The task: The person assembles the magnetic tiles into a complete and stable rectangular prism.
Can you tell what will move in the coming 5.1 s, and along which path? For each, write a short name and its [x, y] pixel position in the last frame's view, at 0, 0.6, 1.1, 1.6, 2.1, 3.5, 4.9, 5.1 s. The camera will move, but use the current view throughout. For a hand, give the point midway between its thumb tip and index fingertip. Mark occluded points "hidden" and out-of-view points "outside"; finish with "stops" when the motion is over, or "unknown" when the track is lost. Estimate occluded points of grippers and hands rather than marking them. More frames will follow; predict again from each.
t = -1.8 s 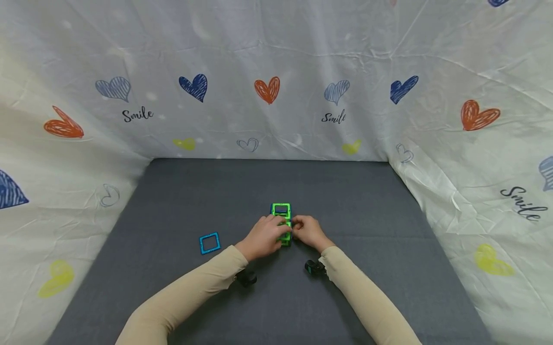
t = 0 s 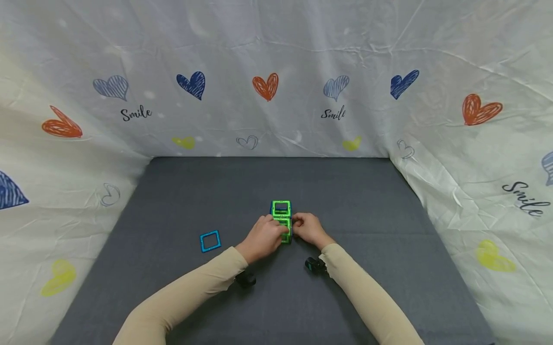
left hand: [283, 235] [279, 233] [273, 233] [271, 232] [260, 240] [249, 215] [266, 206] [269, 207]
right hand: [290, 225] [291, 226] [290, 225] [290, 224] [293, 200] [297, 216] [294, 226] [294, 226]

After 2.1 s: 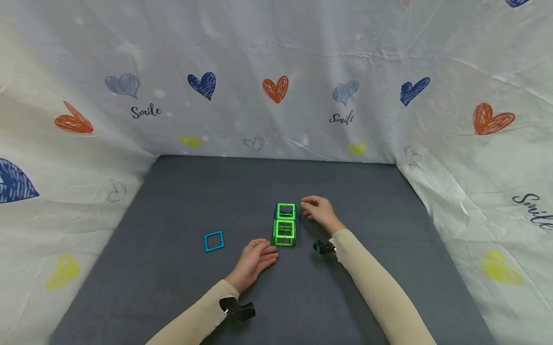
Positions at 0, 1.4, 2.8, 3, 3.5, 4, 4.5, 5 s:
left hand: [265, 241] [255, 216] [272, 208] [274, 209] [274, 210] [274, 211] [268, 210] [235, 219]
right hand: [299, 203] [302, 219] [299, 229] stops

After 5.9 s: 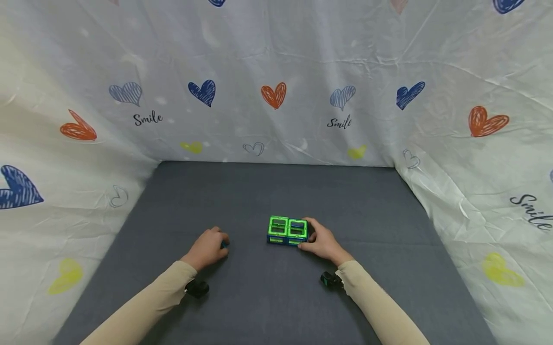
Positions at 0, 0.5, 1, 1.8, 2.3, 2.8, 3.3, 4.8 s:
light blue square magnetic tile: [222, 243] [232, 236] [250, 226] [266, 224] [268, 226] [268, 226] [268, 228] hidden
left hand: [226, 247] [236, 237] [254, 227] [264, 221] [266, 222] [267, 222] [266, 217] [280, 219]

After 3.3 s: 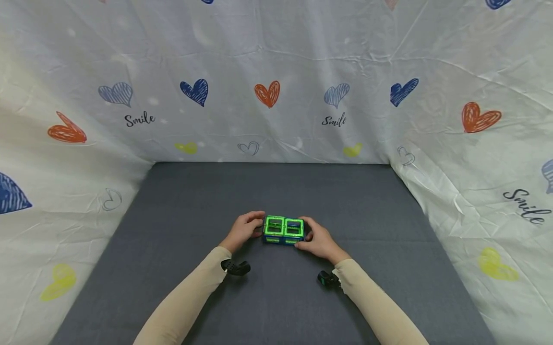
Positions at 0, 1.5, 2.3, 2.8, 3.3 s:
left hand: [262, 217] [276, 219] [278, 221] [278, 234] [278, 235]

